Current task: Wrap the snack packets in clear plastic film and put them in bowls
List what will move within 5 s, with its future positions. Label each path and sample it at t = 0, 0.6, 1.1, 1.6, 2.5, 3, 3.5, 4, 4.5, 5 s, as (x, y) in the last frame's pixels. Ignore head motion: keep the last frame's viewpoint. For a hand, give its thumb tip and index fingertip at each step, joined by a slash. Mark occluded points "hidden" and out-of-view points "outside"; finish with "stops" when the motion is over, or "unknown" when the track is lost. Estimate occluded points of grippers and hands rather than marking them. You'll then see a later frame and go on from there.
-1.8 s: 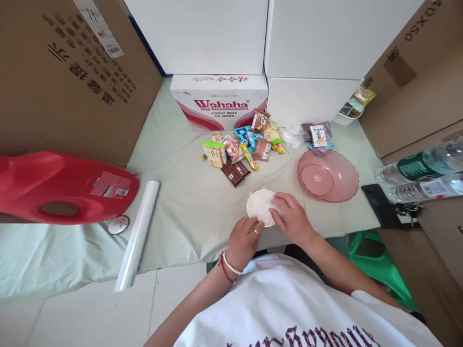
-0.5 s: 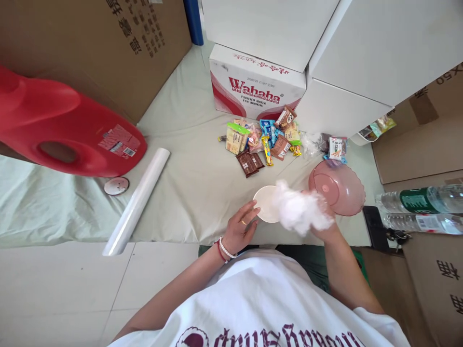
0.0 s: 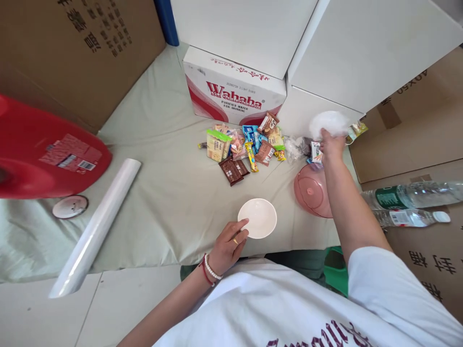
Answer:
white paper cup: (257, 218) (255, 210) (260, 230) (248, 227) (384, 133) hidden hidden hidden hidden hidden
crumpled wad of plastic film: (329, 124) (296, 142) stops
pink plastic bowl: (314, 191) (314, 191) (314, 191) (314, 191) (314, 191) (314, 191) (319, 195) (336, 185) stops
clear plastic film sheet: hidden hidden hidden hidden hidden hidden hidden (333, 183) (293, 172) (277, 210)
left hand: (242, 236)/(249, 236) (245, 232)/(259, 228) (249, 254)/(262, 251) (236, 252)/(246, 250) unknown
right hand: (326, 127)/(330, 130) (302, 158)/(302, 151) (268, 238)/(265, 238) (325, 168)/(324, 152) (393, 143)/(390, 140) (360, 162)/(354, 162) (328, 221)/(322, 220) (327, 185)/(324, 183) (292, 184)/(290, 182) (266, 248)/(253, 242)

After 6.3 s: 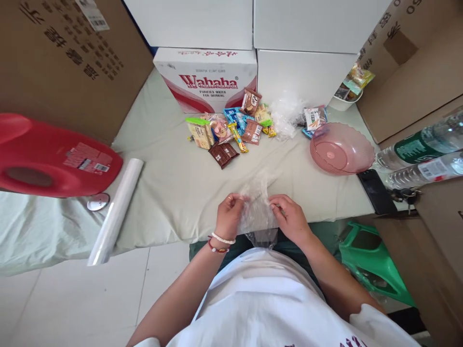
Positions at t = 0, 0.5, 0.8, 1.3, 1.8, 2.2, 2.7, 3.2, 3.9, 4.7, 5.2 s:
clear plastic film sheet: (257, 207) (251, 204) (250, 191) (254, 193) (260, 201) (257, 197) (254, 184) (248, 184) (261, 195) (245, 197) (243, 200)
left hand: (247, 196)/(243, 201) (221, 208)/(217, 203) (247, 198)/(252, 193) (225, 207)/(216, 219) (250, 189)/(251, 189) (255, 195)/(245, 187) (217, 174)/(219, 181) (223, 174)/(223, 183) (244, 192)/(248, 189) (218, 209)/(215, 192) (218, 214)/(212, 195)
right hand: (273, 206)/(269, 208) (265, 190)/(267, 179) (256, 192)/(252, 178) (270, 179)/(270, 183) (263, 183)/(260, 183) (263, 186)/(262, 189) (280, 175)/(281, 179) (251, 196)/(251, 196) unknown

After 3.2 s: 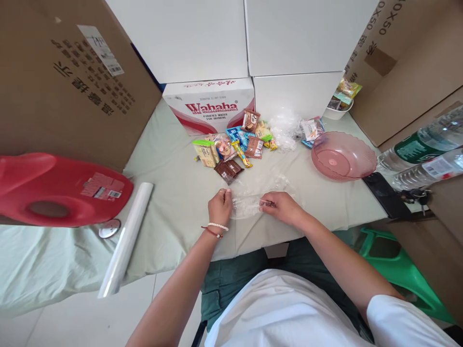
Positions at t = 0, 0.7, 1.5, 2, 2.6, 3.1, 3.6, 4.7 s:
clear plastic film sheet: (255, 198) (269, 208) (253, 211) (252, 214) (255, 208) (253, 208) (258, 219) (251, 210)
dark brown chocolate packet: (229, 171) (229, 171) (229, 171) (223, 172) (287, 166) (275, 186) (247, 207) (252, 205)
left hand: (229, 190)/(230, 199) (252, 206)/(256, 203) (227, 226)/(223, 208) (228, 231)/(221, 212) (223, 231)/(221, 214) (228, 228)/(223, 213) (228, 228)/(223, 212) (215, 241)/(223, 239)

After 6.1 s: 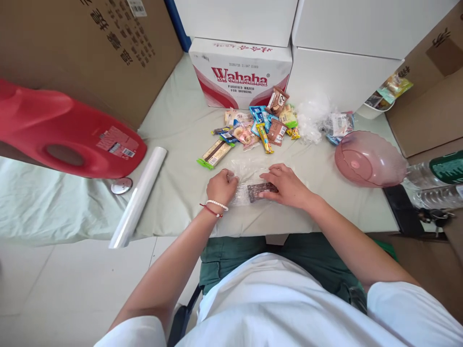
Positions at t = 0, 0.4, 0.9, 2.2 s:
clear plastic film sheet: (255, 187) (252, 189) (264, 190) (251, 190)
dark brown chocolate packet: (262, 191) (263, 191) (262, 192) (251, 190)
left hand: (236, 178)/(232, 176) (204, 185)/(203, 175) (243, 196)/(255, 187) (237, 186)/(235, 184)
right hand: (262, 191)/(260, 180) (268, 180)/(264, 183) (268, 176)/(268, 178) (265, 204)/(257, 191)

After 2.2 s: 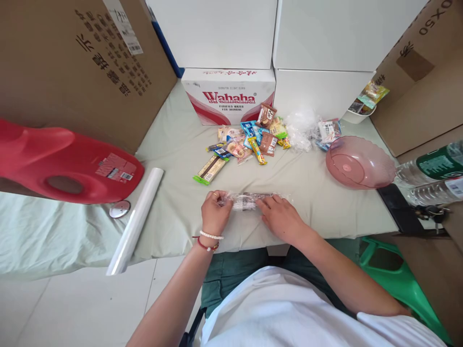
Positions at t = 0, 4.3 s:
dark brown chocolate packet: (247, 201) (337, 164)
left hand: (233, 199)/(231, 197) (228, 222)/(231, 218)
right hand: (262, 215)/(253, 203) (327, 138)/(328, 134)

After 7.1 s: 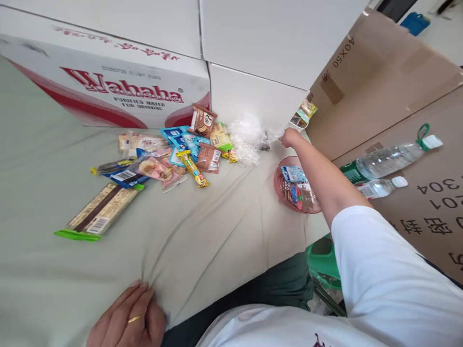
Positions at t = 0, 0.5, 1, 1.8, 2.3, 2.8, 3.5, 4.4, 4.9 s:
crumpled wad of plastic film: (247, 138) (247, 138) (247, 138) (247, 138) (259, 130) (261, 159) stops
pink plastic bowl: (296, 186) (296, 186) (296, 186) (303, 185) (297, 158) (289, 148) stops
film-wrapped brown snack packet: hidden (283, 128) (311, 179) (310, 153) stops
clear plastic film sheet: hidden hidden hidden hidden hidden hidden (175, 252) (224, 233) (242, 230)
left hand: (151, 299)/(157, 291) (149, 299)/(155, 292) (149, 297)/(154, 291) (272, 169)/(283, 154) (252, 154)/(254, 153) unknown

